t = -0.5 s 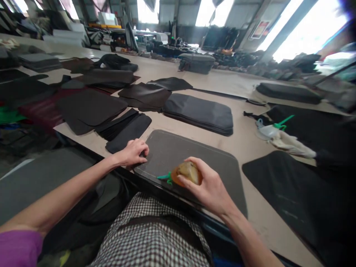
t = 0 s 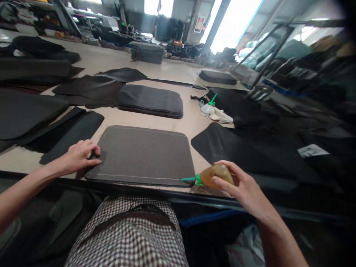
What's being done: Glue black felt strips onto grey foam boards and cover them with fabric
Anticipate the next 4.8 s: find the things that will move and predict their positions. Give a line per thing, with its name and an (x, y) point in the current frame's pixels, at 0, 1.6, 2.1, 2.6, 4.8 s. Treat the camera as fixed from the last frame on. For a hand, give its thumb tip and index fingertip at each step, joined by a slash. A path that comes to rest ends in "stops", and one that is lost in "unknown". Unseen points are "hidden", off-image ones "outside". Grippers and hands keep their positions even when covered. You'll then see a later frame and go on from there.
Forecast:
amber glue bottle with green nozzle: (215, 177) hidden hidden (196, 118) (196, 118)
black felt strip: hidden hidden hidden (76, 111) (171, 155)
left hand: (101, 160)/(97, 155) (124, 141)/(130, 137) (82, 140)/(90, 139) (57, 104)/(62, 102) (168, 132)/(166, 131)

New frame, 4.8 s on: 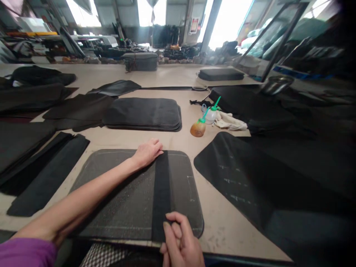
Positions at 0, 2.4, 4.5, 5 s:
black felt strip: hidden (42, 156) (112, 183) (116, 183)
left hand: (162, 151)/(160, 150) outside/(21, 152) (112, 148)/(111, 151) (116, 147)/(115, 149)
right hand: (166, 221)/(165, 218) (137, 205)/(141, 190) unknown

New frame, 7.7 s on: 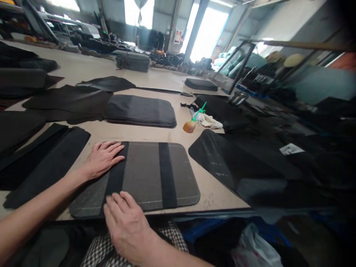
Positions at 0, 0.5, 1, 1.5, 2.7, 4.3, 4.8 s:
black felt strip: (116, 177) (122, 158) (122, 158) (122, 158) (122, 158) hidden hidden
black fabric sheet with printed lettering: (234, 165) (234, 165) (220, 161) (217, 166) (206, 170) (122, 174) (126, 174)
left hand: (123, 158)/(125, 147) (122, 149)/(122, 146) (176, 155)/(175, 151) (216, 149)/(204, 150) (209, 148)/(201, 146) unknown
right hand: (108, 223)/(105, 207) (202, 191)/(196, 181) (221, 176)/(217, 178) (228, 184)/(224, 180) (274, 194)/(278, 202) (186, 167)/(188, 160) (187, 167)/(188, 160)

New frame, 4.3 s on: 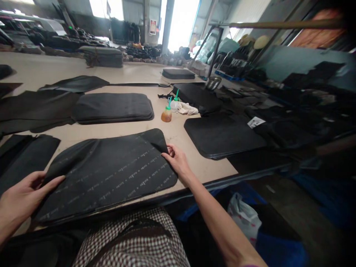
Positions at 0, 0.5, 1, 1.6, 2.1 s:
right hand: (163, 154)/(164, 147) (164, 154)/(165, 147) (159, 164)/(156, 155) (161, 174)/(156, 168) (158, 174)/(155, 166)

